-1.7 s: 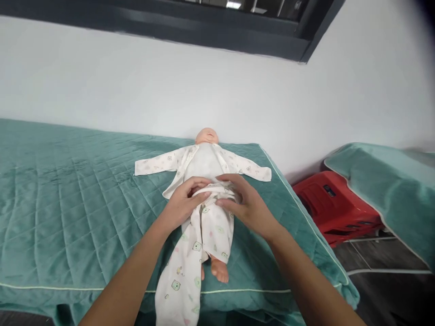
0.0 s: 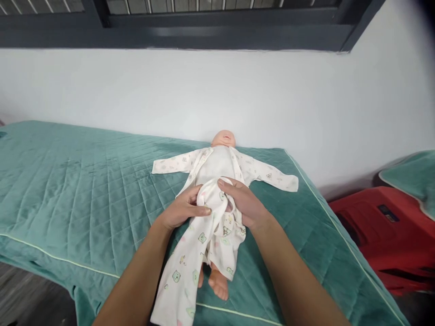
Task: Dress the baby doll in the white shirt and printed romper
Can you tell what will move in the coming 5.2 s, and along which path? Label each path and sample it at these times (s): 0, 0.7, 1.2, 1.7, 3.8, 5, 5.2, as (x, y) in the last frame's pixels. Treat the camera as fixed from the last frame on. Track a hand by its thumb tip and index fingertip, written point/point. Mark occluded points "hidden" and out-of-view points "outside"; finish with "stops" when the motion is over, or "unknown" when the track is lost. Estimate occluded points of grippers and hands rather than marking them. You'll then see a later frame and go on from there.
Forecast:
printed white romper pants: (206, 234) (203, 235) (205, 232) (205, 232) (209, 267) (208, 252) (206, 250)
left hand: (212, 211)/(218, 191) (205, 192)/(200, 192) (208, 211)/(212, 193) (204, 197)/(204, 194) (180, 295)/(176, 286) (184, 231)/(181, 231) (182, 218)/(181, 219)
right hand: (217, 183)/(217, 192) (201, 210)/(194, 196) (212, 189)/(208, 187) (202, 217)/(192, 195) (212, 236)/(205, 231) (208, 228)/(210, 224) (205, 231)/(209, 223)

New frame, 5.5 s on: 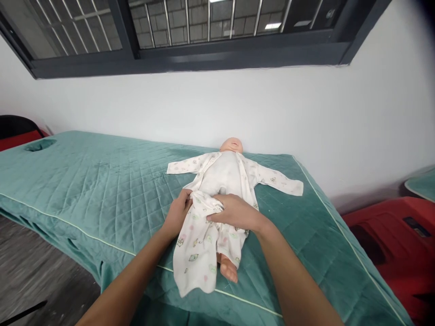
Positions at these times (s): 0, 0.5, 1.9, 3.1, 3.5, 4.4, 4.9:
printed white romper pants: (209, 237) (211, 230) (212, 223) (219, 235) (219, 235) (219, 235) (218, 238)
white baby shirt: (205, 165) (205, 165) (205, 165) (194, 174) (196, 172) (198, 170) (195, 168)
left hand: (195, 198)/(197, 197) (195, 190)/(196, 187) (190, 200)/(189, 204) (181, 163)/(179, 166) (179, 170)/(176, 165) (192, 169)/(189, 162) (209, 186)/(207, 188)
right hand: (208, 218)/(208, 210) (216, 206)/(210, 205) (226, 197)/(221, 193) (236, 182)/(234, 181) (247, 176)/(250, 180) (272, 179)/(277, 179) (238, 190)/(236, 191)

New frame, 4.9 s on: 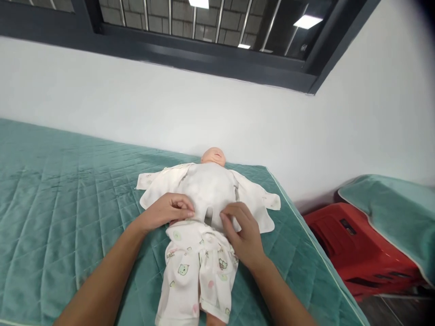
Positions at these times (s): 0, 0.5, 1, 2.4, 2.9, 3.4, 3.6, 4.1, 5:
printed white romper pants: (200, 267) (201, 274) (201, 264) (207, 252) (203, 252) (199, 250) (203, 248) (202, 240) (204, 242)
baby doll: (209, 201) (209, 201) (209, 201) (209, 201) (209, 201) (211, 198) (212, 194) (212, 186) (211, 190)
left hand: (194, 210)/(191, 211) (193, 240)/(191, 233) (195, 214)/(187, 218) (184, 219)/(184, 210) (184, 200)/(182, 198) (189, 207)/(189, 206) (190, 207)/(197, 206) (199, 195)/(202, 194) (200, 198)/(206, 199)
right hand: (227, 214)/(225, 215) (211, 236)/(214, 240) (211, 229)/(213, 234) (235, 203)/(237, 203) (233, 209)/(234, 201) (230, 214)/(227, 204) (231, 211)/(225, 201) (233, 204)/(224, 197) (231, 205)/(223, 200)

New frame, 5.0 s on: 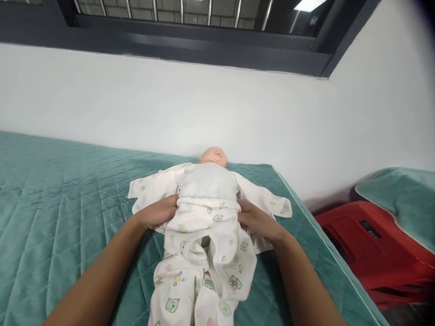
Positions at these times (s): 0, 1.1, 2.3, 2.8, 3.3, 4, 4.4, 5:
printed white romper pants: (204, 258) (204, 255) (207, 255) (205, 256) (205, 256) (202, 258) (201, 259) (204, 249)
left hand: (194, 213)/(202, 211) (197, 207)/(206, 204) (183, 207)/(188, 208) (180, 202)/(179, 201) (181, 201)/(183, 197) (193, 211)/(193, 204) (194, 201)/(186, 203) (188, 181)/(187, 184)
right hand: (232, 217)/(222, 210) (228, 211)/(221, 209) (240, 209)/(236, 208) (238, 209)/(234, 205) (234, 207)/(235, 198) (221, 209)/(227, 202) (222, 204)/(231, 208) (232, 179)/(236, 184)

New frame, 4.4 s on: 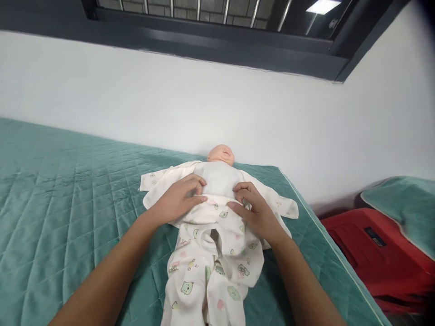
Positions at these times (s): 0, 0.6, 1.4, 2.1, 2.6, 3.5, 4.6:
printed white romper pants: (213, 254) (214, 245) (214, 244) (213, 244) (215, 245) (213, 246) (216, 244)
left hand: (207, 197)/(198, 199) (200, 178)/(198, 181) (189, 200)/(190, 198) (191, 194)/(193, 194) (196, 194)/(201, 193) (195, 201)/(204, 192) (203, 193)/(206, 193)
right hand: (233, 202)/(242, 207) (243, 179)/(245, 184) (244, 200)/(243, 199) (244, 201)/(240, 198) (240, 200)/(232, 192) (240, 205)/(234, 199) (233, 196)/(228, 187)

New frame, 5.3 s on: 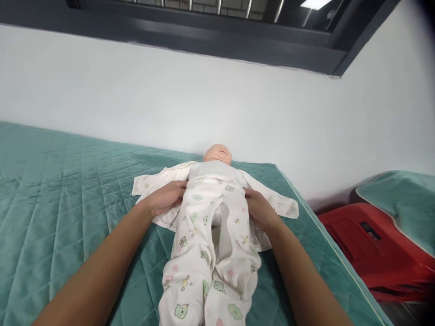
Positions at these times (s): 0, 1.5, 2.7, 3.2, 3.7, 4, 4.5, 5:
printed white romper pants: (213, 246) (213, 251) (215, 253) (214, 244) (214, 237) (212, 239) (209, 243) (209, 262)
left hand: (202, 193)/(205, 192) (201, 185)/(200, 186) (207, 185)/(200, 181) (206, 174)/(195, 179) (204, 163)/(196, 169) (205, 169)/(211, 166) (196, 180)/(205, 169) (161, 252)/(170, 232)
right hand: (236, 201)/(230, 193) (234, 190)/(238, 193) (228, 183)/(235, 191) (225, 172)/(231, 182) (223, 165)/(229, 173) (226, 169)/(220, 168) (234, 188)/(228, 174) (239, 296)/(235, 261)

